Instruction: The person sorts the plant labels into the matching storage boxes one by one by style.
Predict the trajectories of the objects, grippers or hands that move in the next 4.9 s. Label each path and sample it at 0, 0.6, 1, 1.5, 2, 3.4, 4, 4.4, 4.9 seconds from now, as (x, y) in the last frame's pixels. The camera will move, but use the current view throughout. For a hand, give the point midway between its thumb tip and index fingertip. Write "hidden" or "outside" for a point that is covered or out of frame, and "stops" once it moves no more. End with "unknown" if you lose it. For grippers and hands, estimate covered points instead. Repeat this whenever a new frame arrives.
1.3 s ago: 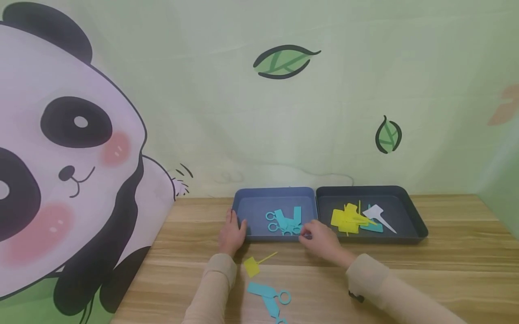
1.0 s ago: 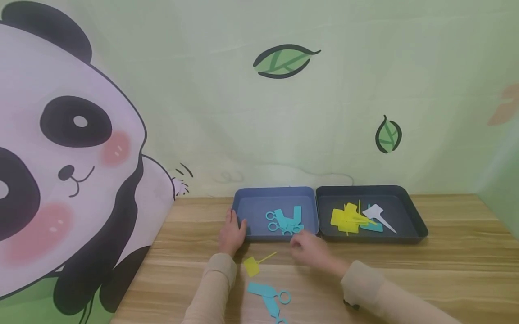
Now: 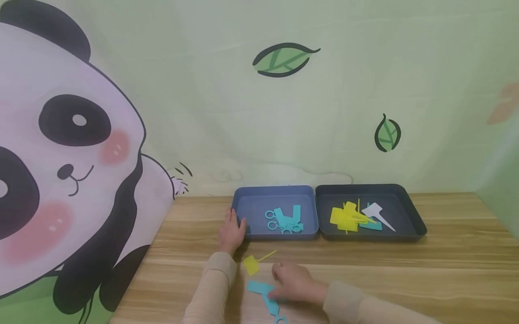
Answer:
teal ring-ended plant label: (267, 289) (267, 289) (269, 287) (278, 280) (286, 275) (288, 278) (290, 279) (291, 271) (288, 245)
teal ring-ended plant label: (273, 308) (273, 308) (280, 306) (294, 296) (300, 286) stops
right hand: (268, 278) (268, 283) (273, 280) (284, 273) (292, 269) (293, 270) (298, 267) (297, 258) (293, 239)

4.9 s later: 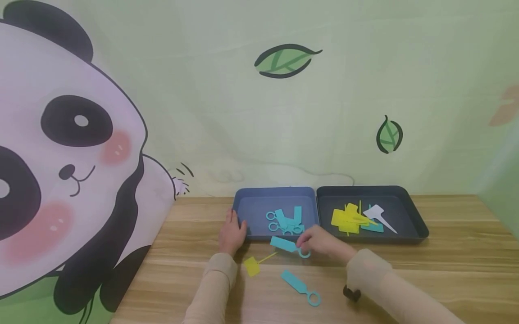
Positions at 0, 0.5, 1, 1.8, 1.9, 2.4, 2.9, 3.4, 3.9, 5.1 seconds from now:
teal ring-ended plant label: (289, 247) (291, 224) (293, 215) stops
right hand: (294, 241) (295, 223) (293, 216) (291, 220) (292, 220) (289, 217) (285, 232) (290, 257) (301, 283) (304, 284)

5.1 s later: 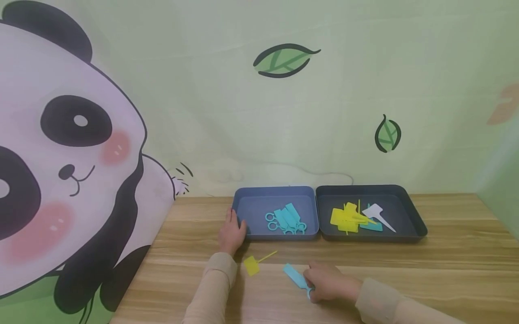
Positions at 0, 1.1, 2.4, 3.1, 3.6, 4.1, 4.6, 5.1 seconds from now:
teal ring-ended plant label: (301, 282) (299, 282) (299, 284) (296, 287) (298, 287) (299, 285) (298, 281) (295, 258)
right hand: (303, 283) (302, 282) (303, 286) (299, 284) (302, 286) (304, 280) (304, 272) (300, 254)

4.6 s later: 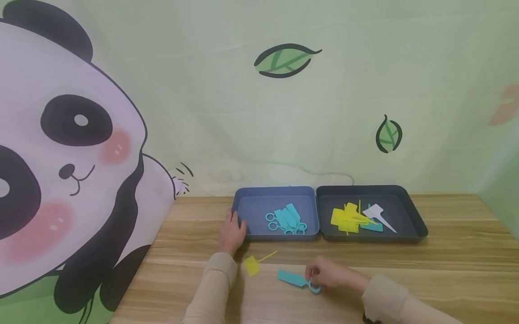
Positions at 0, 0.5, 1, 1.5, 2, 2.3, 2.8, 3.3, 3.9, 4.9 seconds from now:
teal ring-ended plant label: (298, 282) (295, 259) (295, 231) (293, 219) (290, 215) (289, 216) (289, 218) stops
right hand: (304, 272) (300, 255) (297, 234) (295, 220) (293, 216) (292, 216) (290, 219) (292, 221) (286, 218) (268, 240)

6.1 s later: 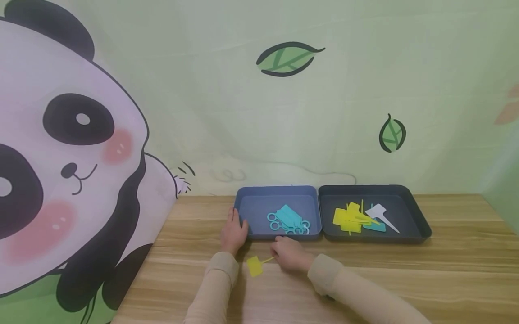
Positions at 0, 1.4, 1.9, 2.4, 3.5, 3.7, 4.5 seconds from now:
yellow T-shaped plant label: (260, 264) (261, 257) (262, 253) (264, 245) (302, 204) (310, 202) (333, 204)
right hand: (272, 248) (273, 250) (275, 248) (277, 241) (309, 209) (316, 208) (338, 207)

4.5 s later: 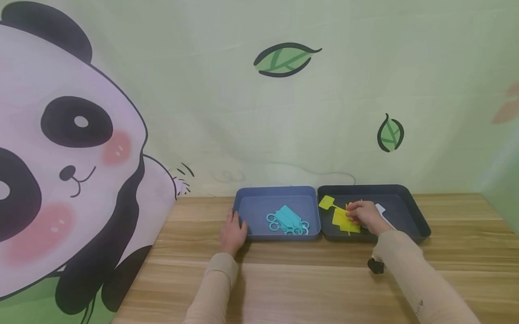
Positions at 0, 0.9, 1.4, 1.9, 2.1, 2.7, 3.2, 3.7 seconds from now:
yellow T-shaped plant label: (332, 204) (337, 214) stops
right hand: (337, 207) (345, 211) (338, 205) (317, 211) (309, 220) (297, 241) (305, 247) (324, 246)

